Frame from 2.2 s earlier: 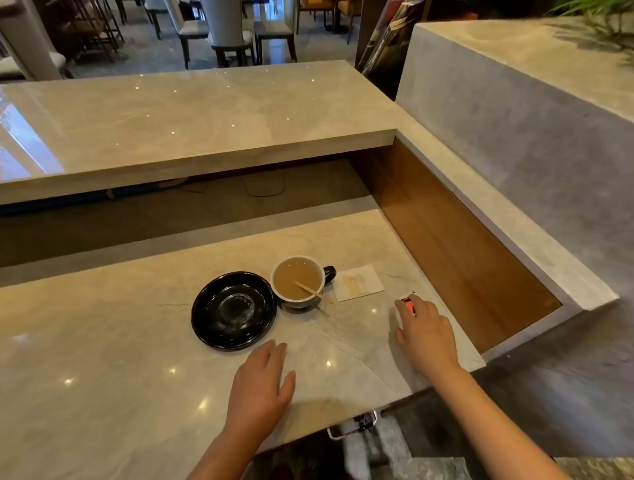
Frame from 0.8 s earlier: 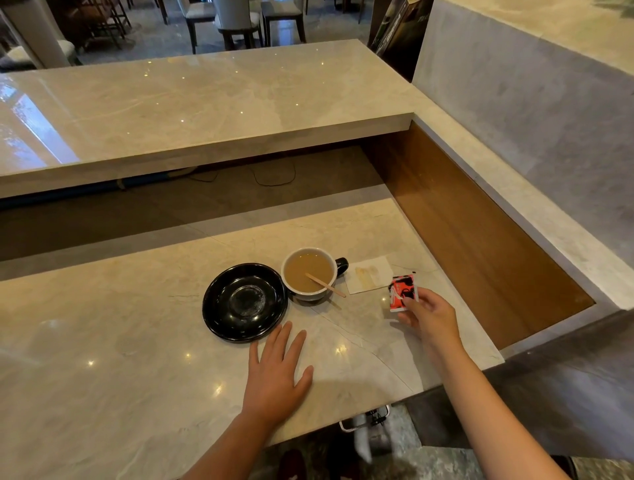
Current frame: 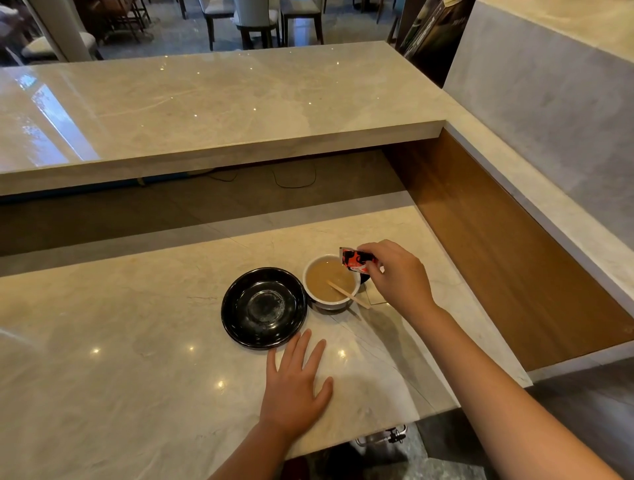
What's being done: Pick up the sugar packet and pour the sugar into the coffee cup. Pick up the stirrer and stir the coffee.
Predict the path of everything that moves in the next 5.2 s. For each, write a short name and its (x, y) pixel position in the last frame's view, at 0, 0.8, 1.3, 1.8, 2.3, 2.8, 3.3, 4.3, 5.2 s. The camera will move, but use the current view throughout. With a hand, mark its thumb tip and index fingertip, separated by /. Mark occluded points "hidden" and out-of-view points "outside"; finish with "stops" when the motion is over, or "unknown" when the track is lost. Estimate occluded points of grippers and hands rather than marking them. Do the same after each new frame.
red and black sugar packet: (358, 261) (384, 269) (449, 311) (454, 330) stops
wooden stirrer: (348, 294) (348, 294) (348, 294) (348, 294) (348, 294) (347, 295) (339, 270) (357, 267) (354, 269)
right hand: (370, 260)/(360, 246) (393, 275)/(392, 270) (459, 316)/(456, 311) (466, 329)/(465, 322) (434, 338)/(436, 320) (361, 307)/(355, 299) (349, 264)/(342, 261) (368, 263)/(362, 267) (366, 265)/(357, 266)

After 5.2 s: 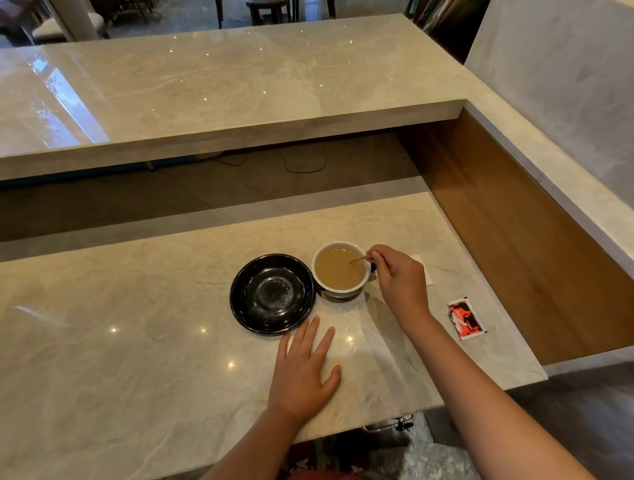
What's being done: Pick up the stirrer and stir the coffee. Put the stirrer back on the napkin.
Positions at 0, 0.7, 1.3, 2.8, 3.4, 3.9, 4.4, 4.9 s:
wooden stirrer: (365, 257) (358, 259) (371, 258) (376, 276) (414, 271) (414, 275) (404, 292) (403, 288)
right hand: (377, 253)/(368, 254) (375, 253)/(363, 253) (380, 250)/(376, 256) (388, 265)/(374, 269) (459, 269)/(447, 265) (429, 292)/(421, 283) (421, 337)/(416, 320) (407, 329)/(405, 316)

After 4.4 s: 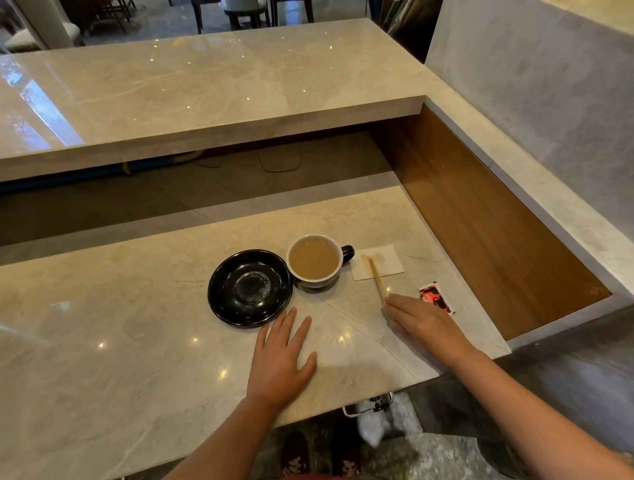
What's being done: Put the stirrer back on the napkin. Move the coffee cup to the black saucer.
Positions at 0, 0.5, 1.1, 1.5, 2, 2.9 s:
black and white coffee cup: (315, 261) (315, 261) (315, 261) (313, 262) (304, 262) (243, 276)
left hand: (315, 349)/(307, 313) (314, 351)/(307, 316) (313, 351)/(306, 315) (312, 353)/(306, 315) (297, 368)/(293, 327) (295, 369)/(293, 328)
right hand: (393, 321)/(388, 305) (378, 313)/(376, 301) (304, 287)/(293, 229) (309, 289)/(294, 237) (290, 292)/(285, 236) (238, 302)/(220, 254)

